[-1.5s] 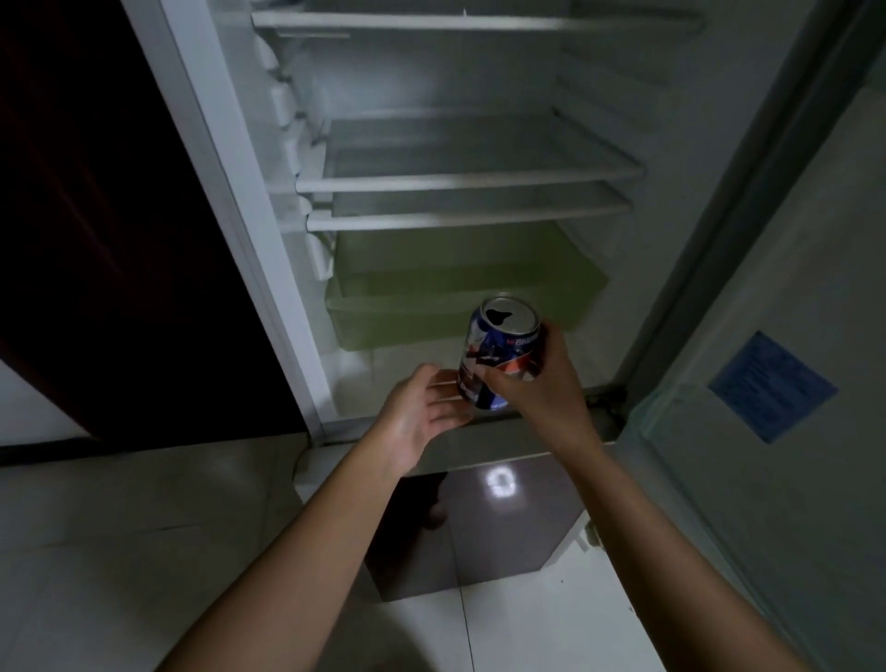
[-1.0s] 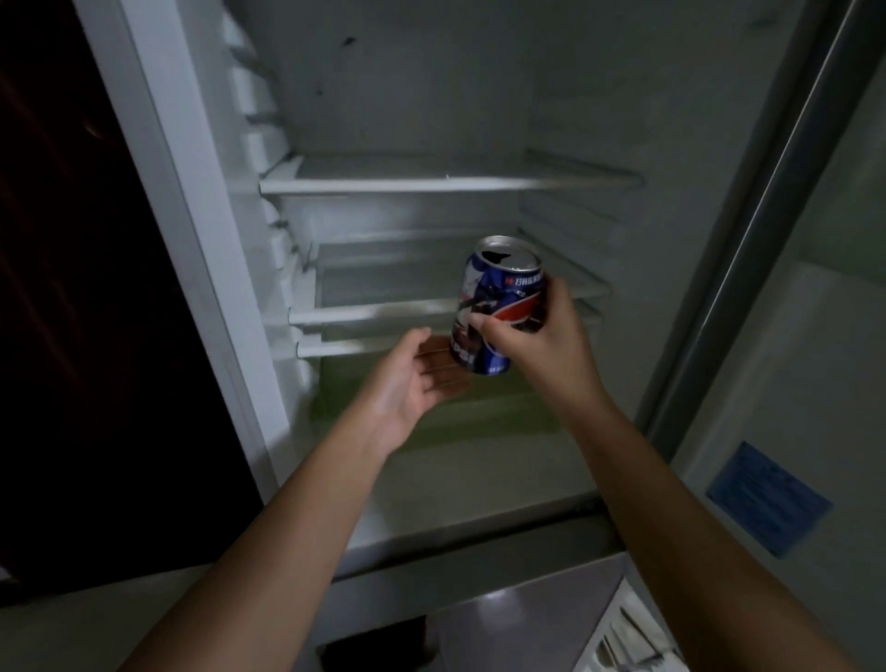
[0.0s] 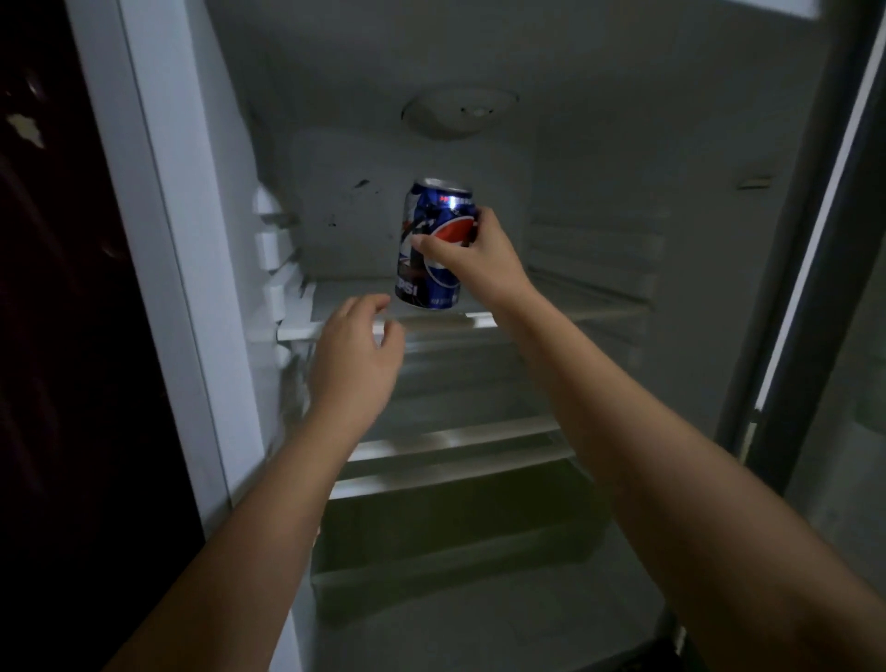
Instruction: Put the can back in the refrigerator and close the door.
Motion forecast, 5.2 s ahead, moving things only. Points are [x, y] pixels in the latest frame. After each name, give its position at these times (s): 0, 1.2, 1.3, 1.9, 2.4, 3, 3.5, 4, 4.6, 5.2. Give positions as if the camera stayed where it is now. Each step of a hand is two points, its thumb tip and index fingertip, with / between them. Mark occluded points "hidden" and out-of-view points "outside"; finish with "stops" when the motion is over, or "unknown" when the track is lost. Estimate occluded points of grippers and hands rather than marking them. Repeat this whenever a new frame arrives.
blue Pepsi can: [436, 244] [415, 258] [415, 258] [415, 258] hidden hidden hidden hidden hidden hidden
maroon upper refrigerator door: [851, 430] [851, 430] [851, 430] [851, 430] [851, 430] [851, 430] [851, 430] [851, 430] outside outside
left hand: [390, 311]/[386, 286] [395, 375]/[399, 336] [402, 401]/[407, 361] outside/[512, 647] outside unknown
right hand: [414, 239]/[449, 216] [448, 235]/[473, 214] [480, 261]/[495, 239] outside outside unknown

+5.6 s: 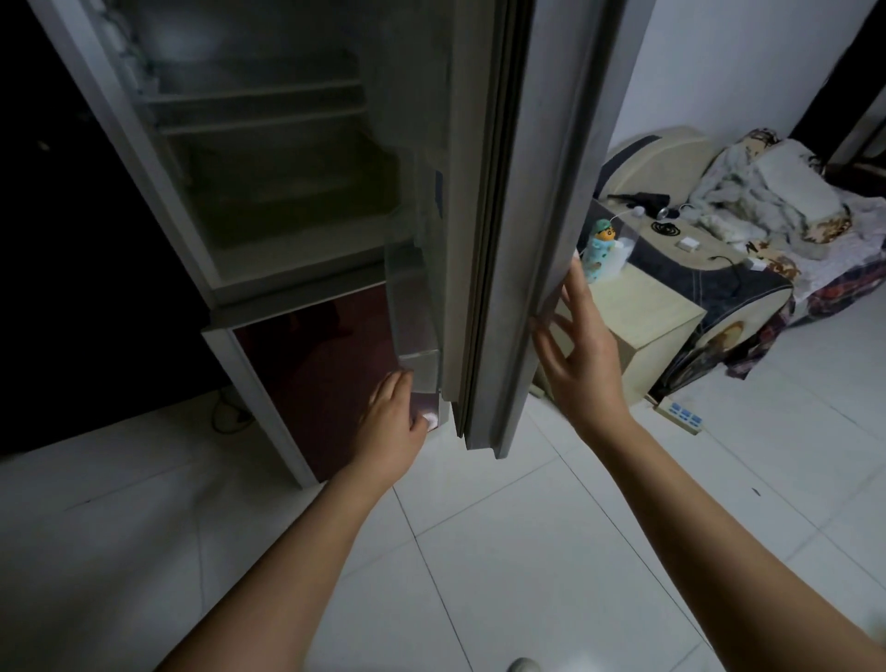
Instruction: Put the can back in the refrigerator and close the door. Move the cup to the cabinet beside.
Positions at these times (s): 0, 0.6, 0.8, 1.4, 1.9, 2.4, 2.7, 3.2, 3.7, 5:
maroon upper refrigerator door: [505, 194] [390, 194] [365, 165] [292, 118] [263, 96] [239, 99] [217, 104] [185, 152] [185, 152] hidden
left hand: [420, 407]/[406, 362] [340, 424]/[345, 407] [306, 404]/[315, 385] [211, 347]/[216, 332] [190, 307]/[192, 294] [173, 293]/[183, 276] [170, 296]/[181, 277] [170, 316]/[186, 290] [254, 400]/[276, 378] outside
right hand: [533, 323]/[572, 244] [324, 308]/[346, 219] [263, 295]/[282, 215] [207, 240]/[171, 181] [180, 209]/[143, 154] [171, 203]/[145, 147] [170, 205]/[148, 150] [247, 312]/[245, 270] [341, 454]/[371, 414] unknown

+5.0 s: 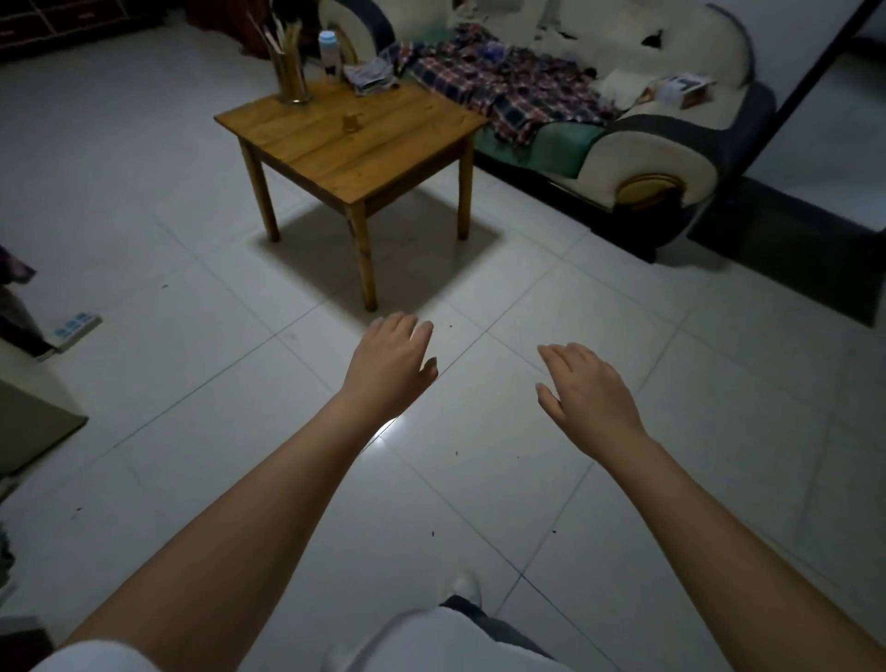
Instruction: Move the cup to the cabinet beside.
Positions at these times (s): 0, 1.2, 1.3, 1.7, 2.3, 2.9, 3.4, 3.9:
left hand: [427, 366]/[418, 338] [472, 161]/[467, 139] [471, 152]/[466, 131] [469, 100]/[462, 82] [427, 70]/[415, 67] [366, 55]/[354, 53] [361, 105]/[348, 106] [354, 131]/[338, 126]
right hand: [543, 392]/[549, 357] [549, 169]/[553, 152] [546, 157]/[549, 140] [534, 103]/[532, 91] [482, 68]/[477, 58] [408, 52]/[400, 46] [378, 73]/[368, 70] [360, 118]/[348, 109]

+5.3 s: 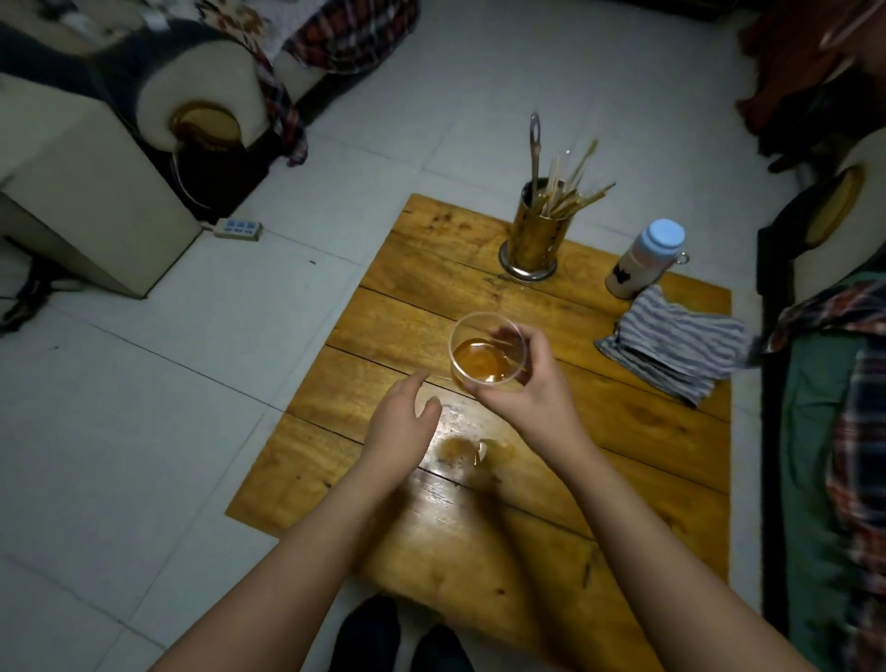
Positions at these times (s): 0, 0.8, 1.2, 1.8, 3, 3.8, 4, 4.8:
small clear plastic cup: [486, 355] [127, 463] outside outside outside outside outside outside
left hand: [435, 392]/[430, 361] [40, 509]/[100, 495] outside outside outside outside outside outside
right hand: [458, 388]/[496, 329] [71, 548]/[95, 427] outside outside outside outside outside outside

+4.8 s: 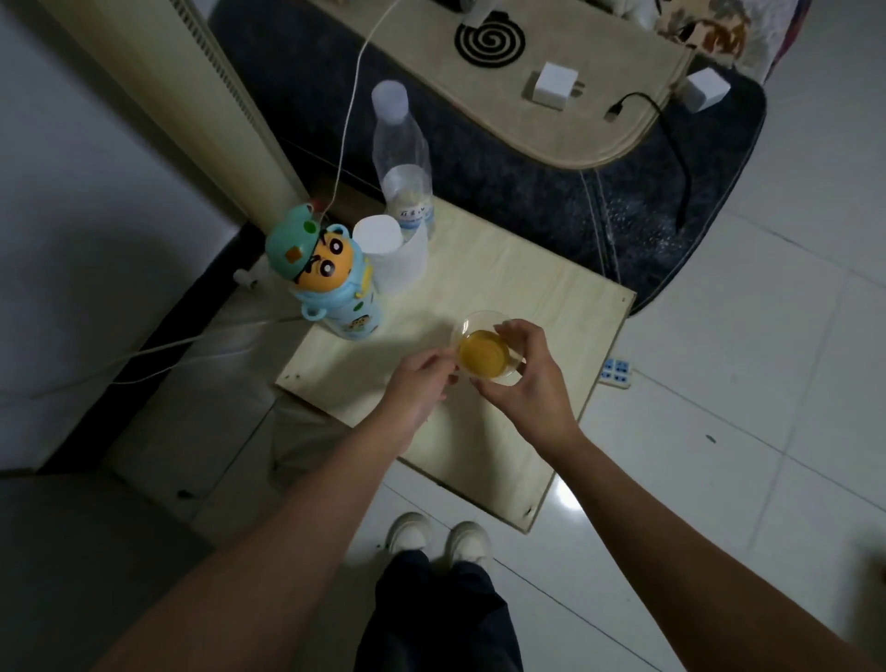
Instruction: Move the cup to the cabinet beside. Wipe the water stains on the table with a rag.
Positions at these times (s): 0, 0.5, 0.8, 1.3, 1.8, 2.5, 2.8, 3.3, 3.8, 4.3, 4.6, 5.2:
left hand: [453, 356]/[467, 358] [456, 356]/[472, 355] [456, 360]/[468, 354] [447, 351]/[457, 310] [649, 545]/[641, 471] unknown
right hand: [466, 379]/[501, 323] [461, 368]/[494, 324] [461, 374]/[494, 323] [548, 387]/[565, 327] outside unknown

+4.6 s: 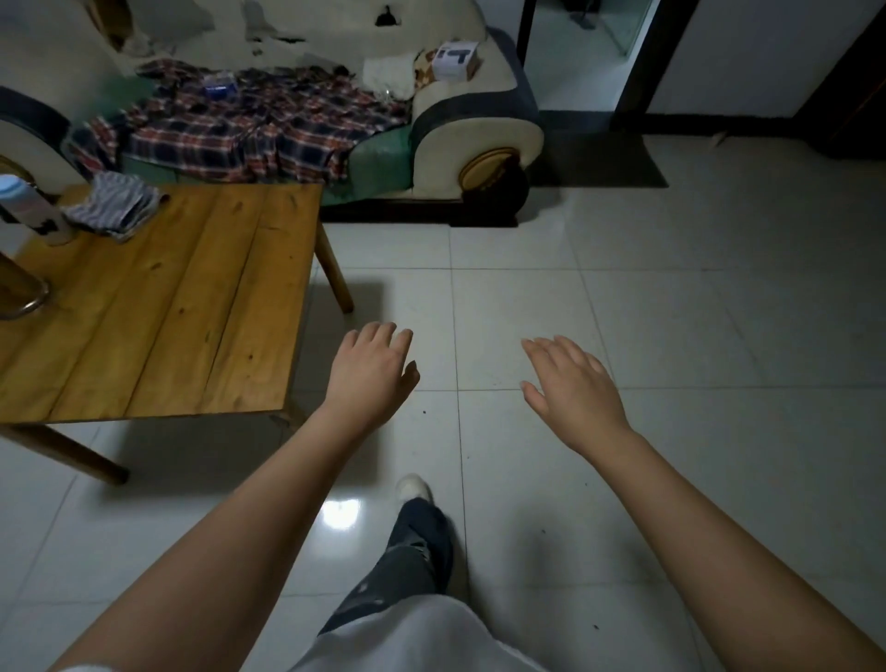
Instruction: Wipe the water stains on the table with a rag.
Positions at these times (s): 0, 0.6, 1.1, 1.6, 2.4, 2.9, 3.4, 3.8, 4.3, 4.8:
gray striped rag: [116, 205] [116, 205] [116, 205] [116, 205] [116, 205] [116, 205] [116, 205] [110, 200] [111, 179] [170, 225]
left hand: [413, 361]/[404, 332] [358, 206]/[348, 194] [296, 152]/[281, 149] [221, 141]/[198, 145] [159, 188]/[137, 196] [147, 214]/[128, 220] [170, 253]/[147, 254] [176, 261]/[153, 261] [157, 251]/[134, 257] [174, 289]/[151, 298]
right hand: [527, 381]/[529, 338] [443, 194]/[442, 168] [361, 130]/[353, 111] [275, 105]/[255, 94] [192, 141]/[169, 133] [155, 175]/[136, 170] [147, 209]/[114, 201] [139, 203]/[124, 201] [122, 174]/[110, 163] [174, 228]/[157, 218]

